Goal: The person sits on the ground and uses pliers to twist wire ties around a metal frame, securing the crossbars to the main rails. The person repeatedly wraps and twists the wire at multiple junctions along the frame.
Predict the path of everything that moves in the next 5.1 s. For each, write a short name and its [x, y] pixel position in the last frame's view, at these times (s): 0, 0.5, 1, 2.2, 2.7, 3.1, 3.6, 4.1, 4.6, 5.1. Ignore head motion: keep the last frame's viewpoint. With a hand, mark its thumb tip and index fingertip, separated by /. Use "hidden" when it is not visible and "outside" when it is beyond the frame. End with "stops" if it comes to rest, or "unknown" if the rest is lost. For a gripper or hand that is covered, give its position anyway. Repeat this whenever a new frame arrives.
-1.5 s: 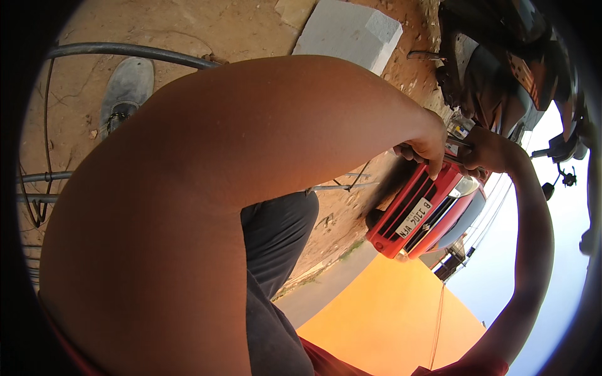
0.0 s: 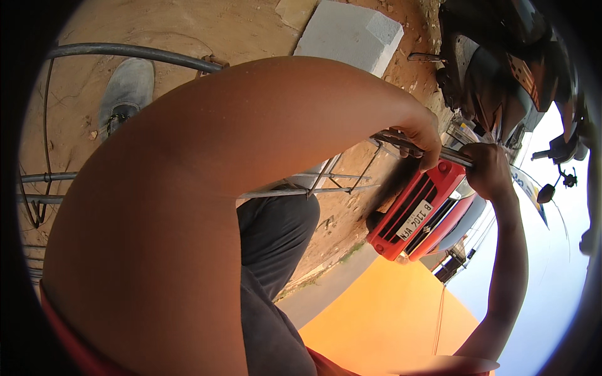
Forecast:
long-handled steel pliers: [435, 150] [408, 181] [398, 192] [394, 231] [386, 213] [365, 158] [363, 154] [366, 159] [360, 168] [360, 168]
thin tie wire: hidden [488, 266] [342, 250] outside outside outside outside [207, 303] [258, 210] [162, 204]
left hand: [422, 174]/[418, 159] [406, 182]/[400, 157] [413, 196]/[391, 160] unknown
right hand: [466, 164]/[466, 152] [438, 227]/[419, 233] [376, 272]/[351, 250] [340, 291]/[330, 272] [349, 235]/[348, 226] [331, 165]/[338, 167] [328, 158]/[339, 157] [341, 163]/[356, 160] [251, 222]/[262, 209] [209, 164]/[210, 154]

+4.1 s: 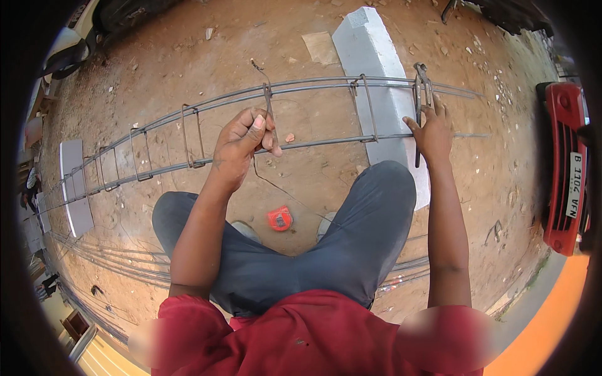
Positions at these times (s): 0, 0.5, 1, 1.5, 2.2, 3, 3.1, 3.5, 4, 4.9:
thin tie wire: [263, 179] [343, 166] [283, 186] [278, 189] [277, 185] [286, 178] [286, 177] [286, 177] [298, 156] [296, 154]
left hand: [262, 115]/[272, 127] [324, 185]/[323, 185] [272, 127]/[261, 123] [290, 132]/[280, 124] [277, 133]/[266, 140] [277, 151]/[258, 145] [275, 151]/[260, 145] [273, 142]/[277, 152] [287, 141]/[286, 146] [287, 137]/[285, 136]
right hand: [410, 116]/[424, 109] [335, 171]/[349, 166] [304, 149]/[306, 145] [288, 152]/[288, 140] [293, 151]/[292, 146] [292, 148]/[292, 138] [292, 148]/[292, 138] [293, 146]/[293, 137] [300, 152]/[301, 144] [297, 150]/[301, 142]

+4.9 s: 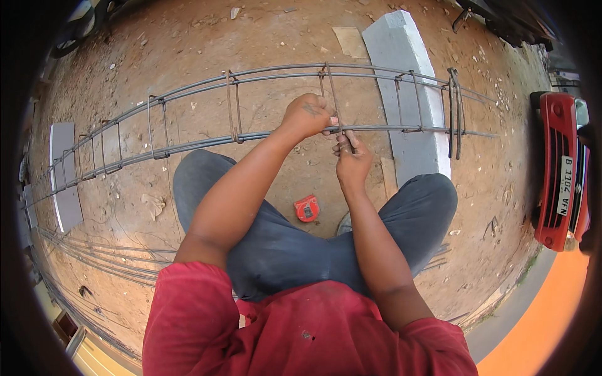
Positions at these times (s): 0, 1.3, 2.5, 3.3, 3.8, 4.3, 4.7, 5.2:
thin tie wire: [339, 139] [336, 132] [350, 168] [306, 161] [297, 93] [358, 83] [329, 155] [407, 124]
left hand: [333, 121]/[329, 120] [331, 119]/[329, 116] [337, 139]/[334, 126] [335, 136]/[330, 130] [343, 124]/[337, 118] [349, 116]/[347, 112] [350, 130]/[360, 126] [361, 130]/[356, 118]
right hand: [340, 136]/[342, 128] [332, 135]/[345, 137] [347, 128]/[357, 122] [345, 134]/[347, 131] [349, 140]/[349, 139] [340, 152]/[344, 138] [322, 159]/[330, 146] [398, 167]/[404, 152]

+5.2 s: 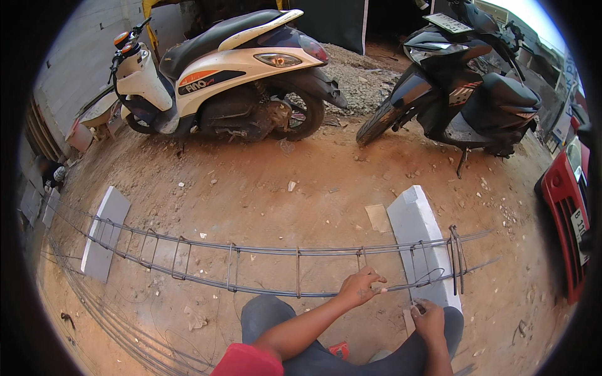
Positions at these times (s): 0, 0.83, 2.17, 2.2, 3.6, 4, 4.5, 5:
long-handled steel pliers: [457, 257] [469, 269] [395, 328] [394, 328] [393, 322] [397, 317] [390, 321] [385, 321]
thin tie wire: [419, 280] [427, 277] [464, 270] [464, 270] [462, 260] [466, 261] [418, 363] [428, 347]
left hand: [385, 290]/[382, 282] [377, 290]/[365, 285] [365, 298]/[368, 291] [365, 299]/[368, 291] [361, 299]/[361, 289] [363, 297]/[371, 286] [367, 298]/[375, 294] [371, 323]/[366, 311]
right hand: [413, 312]/[418, 301] [470, 299]/[469, 296] [398, 358]/[391, 352] [399, 357]/[392, 351] [400, 347]/[395, 347] [404, 342]/[399, 342] [408, 345]/[403, 346] [399, 352]/[392, 349]

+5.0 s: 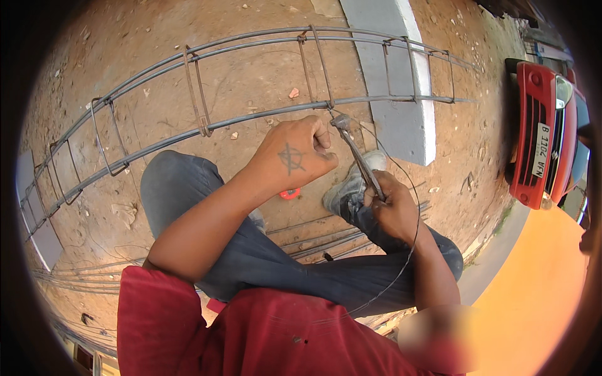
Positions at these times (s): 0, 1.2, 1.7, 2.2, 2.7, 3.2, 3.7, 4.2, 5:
long-handled steel pliers: [360, 160] [359, 150] [376, 133] [385, 125] [370, 165] [392, 137] [393, 133] [383, 163] [403, 104]
thin tie wire: [417, 207] [424, 201] [454, 180] [478, 170] [444, 160] [463, 117] [451, 112] hidden hidden
left hand: [337, 161]/[324, 137] [372, 137]/[363, 139] [372, 125]/[371, 131] [374, 121]/[371, 127] [378, 127]/[378, 144] [387, 113]/[382, 141] [390, 114]/[385, 126] [385, 117]/[384, 140] [387, 91]/[400, 114]
right hand: [377, 205]/[368, 201] [380, 197]/[364, 170] [408, 156]/[400, 142] [410, 138]/[401, 122] [377, 197]/[364, 196] [427, 159]/[420, 133] [425, 152]/[416, 143] [416, 206]/[386, 201] [460, 102]/[443, 82]

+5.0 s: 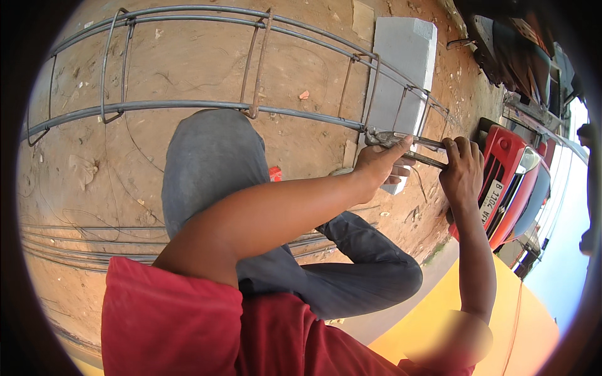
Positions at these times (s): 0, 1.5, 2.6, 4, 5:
long-handled steel pliers: [412, 147] [366, 180] [385, 182] [367, 160] [371, 175]
thin tie wire: hidden [391, 233] [446, 229] [410, 190] [382, 191]
left hand: [410, 135]/[405, 153] [385, 185]/[358, 195] [401, 155]/[390, 167] [394, 161]/[365, 155] [389, 176]/[362, 161]
right hand: [454, 159]/[449, 141] [360, 224]/[354, 220] [399, 229]/[400, 224] [375, 179]/[370, 168] [375, 219]/[373, 217]

